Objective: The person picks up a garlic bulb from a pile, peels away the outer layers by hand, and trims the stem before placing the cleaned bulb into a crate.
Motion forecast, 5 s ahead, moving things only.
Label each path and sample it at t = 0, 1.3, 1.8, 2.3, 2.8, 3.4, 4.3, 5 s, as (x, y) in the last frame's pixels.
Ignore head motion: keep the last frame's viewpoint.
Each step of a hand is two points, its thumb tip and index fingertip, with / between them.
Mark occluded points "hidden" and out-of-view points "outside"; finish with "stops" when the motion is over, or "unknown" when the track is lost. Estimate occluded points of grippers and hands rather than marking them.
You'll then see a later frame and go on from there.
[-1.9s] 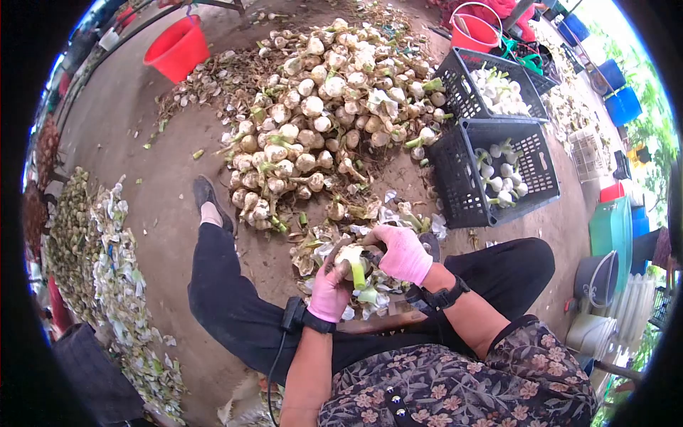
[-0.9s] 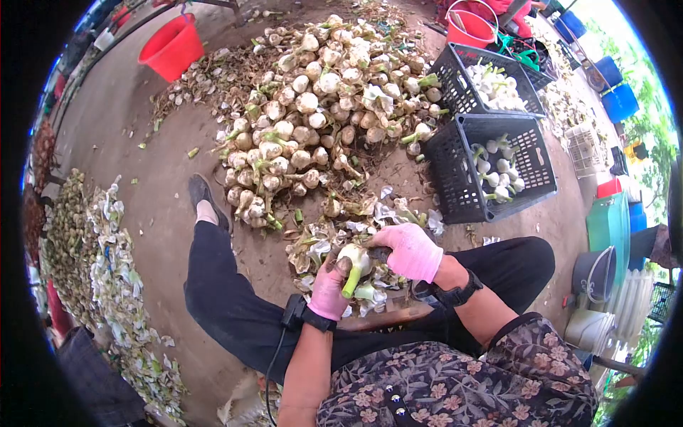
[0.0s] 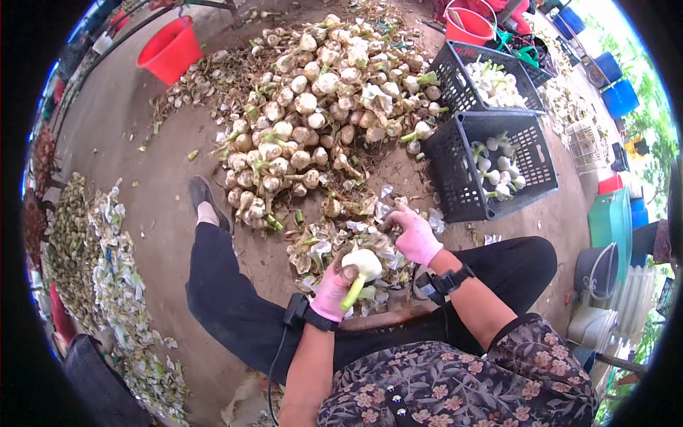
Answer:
garlic bulb: (332, 208) (332, 208) (324, 231) (337, 248) (338, 252) (343, 250) (352, 255) (350, 260)
left hand: (352, 268)/(357, 249) (349, 257)/(340, 244) (330, 253)/(301, 237) (352, 260)/(329, 237) (348, 263)/(331, 241) (330, 253)/(338, 245) (346, 262)/(348, 245) (341, 256)/(350, 248)
right hand: (395, 234)/(387, 226) (409, 186)/(406, 179) (326, 217)/(328, 217) (337, 232)/(341, 235) (346, 242)/(348, 240) (350, 241)/(355, 239) (382, 228)/(372, 212) (369, 249)/(361, 242)

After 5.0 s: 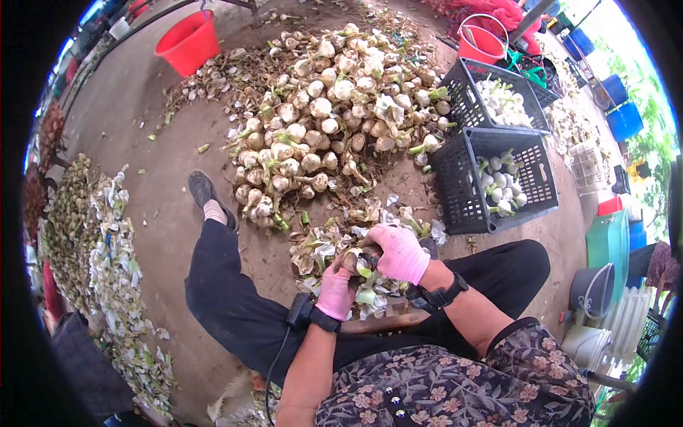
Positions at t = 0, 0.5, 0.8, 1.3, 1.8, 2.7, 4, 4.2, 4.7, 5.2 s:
garlic bulb: (356, 262) (369, 271) (360, 261) (360, 264) (460, 145) hidden hidden hidden hidden hidden
garlic bulb: (349, 168) (349, 168) (349, 168) (349, 168) (349, 168) (337, 225) (349, 253) (348, 256) (349, 258) (359, 261)
left hand: (348, 257)/(357, 250) (358, 270)/(371, 260) (374, 266)/(359, 249) (370, 275)/(347, 243) (356, 257)/(345, 239) (339, 250)/(314, 232) (359, 260)/(347, 238) (358, 261)/(347, 240) (338, 253)/(346, 243) (347, 254)/(356, 246)
right hand: (376, 252)/(369, 245) (388, 256)/(382, 251) (376, 253)/(366, 235) (387, 234)/(380, 208) (449, 152)/(448, 149) (361, 223)/(345, 218) (350, 245)/(356, 239) (353, 250)/(362, 243) (360, 253)/(366, 247) (370, 252)/(368, 249)

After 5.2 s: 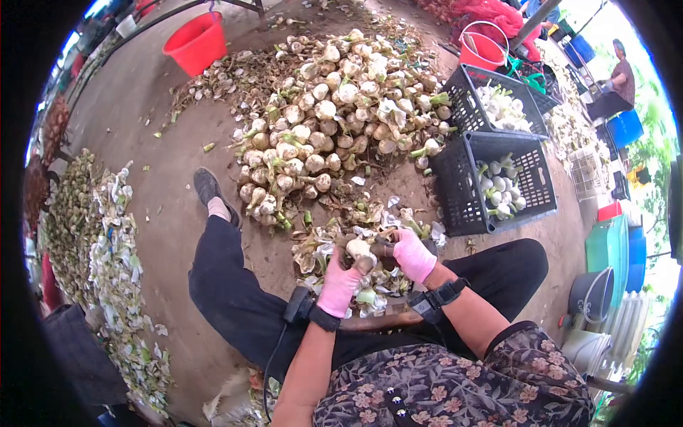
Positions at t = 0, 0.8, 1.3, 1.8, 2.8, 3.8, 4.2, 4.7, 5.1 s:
garlic bulb: hidden hidden hidden hidden (342, 236) (342, 246) (355, 248) (360, 246) (352, 250)
left hand: (349, 249)/(358, 242) (359, 263)/(370, 255) (360, 251)/(355, 244) (351, 252)/(346, 243) (351, 247)/(336, 227) (338, 243)/(339, 233) (354, 258)/(350, 239) (359, 257)/(357, 239) (351, 247)/(355, 239)
right hand: (372, 248)/(370, 245) (387, 228)/(380, 215) (375, 265)/(356, 232) (444, 114)/(443, 108) (349, 223)/(347, 225) (357, 243)/(357, 233) (379, 237)/(365, 231) (387, 233)/(366, 212) (374, 239)/(359, 232)

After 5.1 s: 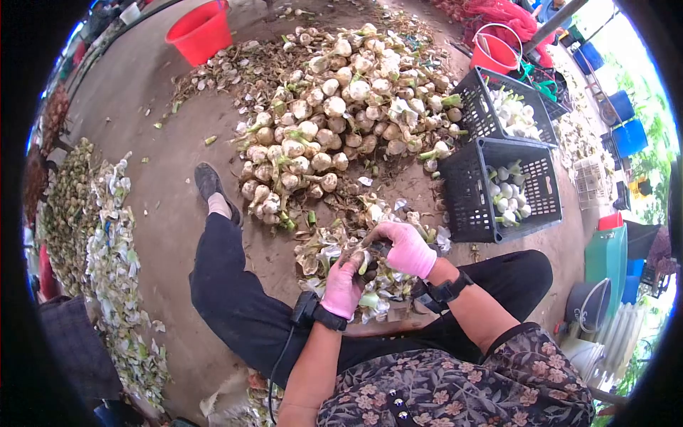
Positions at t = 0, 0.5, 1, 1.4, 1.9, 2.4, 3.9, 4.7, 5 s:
garlic bulb: hidden hidden hidden hidden (350, 236) (355, 250) (357, 248) (359, 250) (362, 255)
left hand: (360, 256)/(364, 247) (374, 262)/(363, 250) (358, 258)/(356, 254) (359, 254)/(350, 249) (353, 255)/(330, 239) (360, 265)/(341, 239) (365, 266)/(344, 236) (354, 255)/(345, 242) (368, 267)/(357, 244)
right hand: (384, 248)/(369, 241) (391, 255)/(371, 227) (472, 131)/(467, 118) (344, 167)/(333, 154) (356, 242)/(349, 229) (351, 242)/(356, 230) (370, 241)/(368, 227) (378, 248)/(376, 230) (387, 251)/(372, 233)

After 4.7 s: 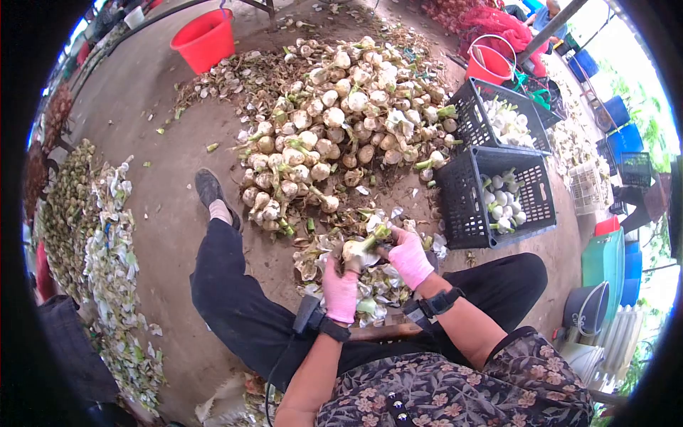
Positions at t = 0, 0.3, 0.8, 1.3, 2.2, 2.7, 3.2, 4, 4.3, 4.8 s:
garlic bulb: (331, 203) (331, 203) (331, 203) (331, 203) (331, 203) (331, 203) (331, 203) (341, 252) (348, 253) (347, 249)
left hand: (352, 259)/(343, 246) (366, 270)/(355, 248) (373, 274)/(362, 252) (364, 265)/(357, 247) (379, 274)/(367, 254) (366, 266)/(357, 253) (359, 260)/(350, 251) (350, 258)/(324, 235) (354, 261)/(338, 237) (353, 261)/(335, 240)
right hand: (375, 252)/(373, 234) (384, 254)/(369, 237) (388, 229)/(383, 215) (388, 253)/(370, 243) (374, 262)/(366, 249) (382, 264)/(369, 242) (405, 156)/(404, 149) (345, 230)/(340, 229) (351, 235)/(352, 231) (371, 248)/(360, 236)

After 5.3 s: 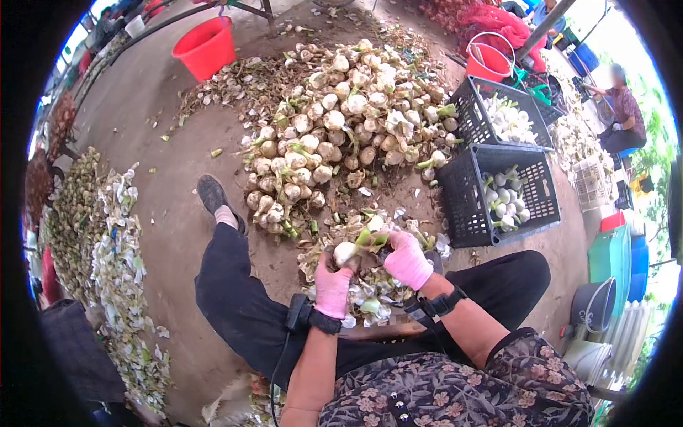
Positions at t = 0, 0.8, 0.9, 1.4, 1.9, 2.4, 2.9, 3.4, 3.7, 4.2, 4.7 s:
garlic bulb: (347, 254) (364, 254) (366, 257) (376, 264) (445, 178) hidden hidden hidden hidden hidden hidden
garlic bulb: (354, 179) (354, 179) (354, 179) (354, 179) (354, 179) (354, 179) (338, 229) (349, 250) (346, 250) (357, 252) (359, 253)
left hand: (358, 259)/(348, 245) (368, 263)/(361, 246) (364, 263)/(365, 248) (373, 272)/(369, 249) (365, 266)/(354, 248) (365, 260)/(356, 248) (347, 255)/(324, 237) (361, 255)/(336, 239) (358, 259)/(334, 242) (349, 252)/(353, 244) (360, 260)/(353, 243)
right hand: (382, 251)/(368, 239) (387, 251)/(375, 240) (388, 248)/(379, 238) (401, 249)/(391, 244) (435, 178)/(441, 175) (364, 177)/(365, 168) (351, 224)/(345, 218) (353, 236)/(352, 224) (354, 243)/(349, 227) (384, 246)/(374, 225) (389, 253)/(377, 231)

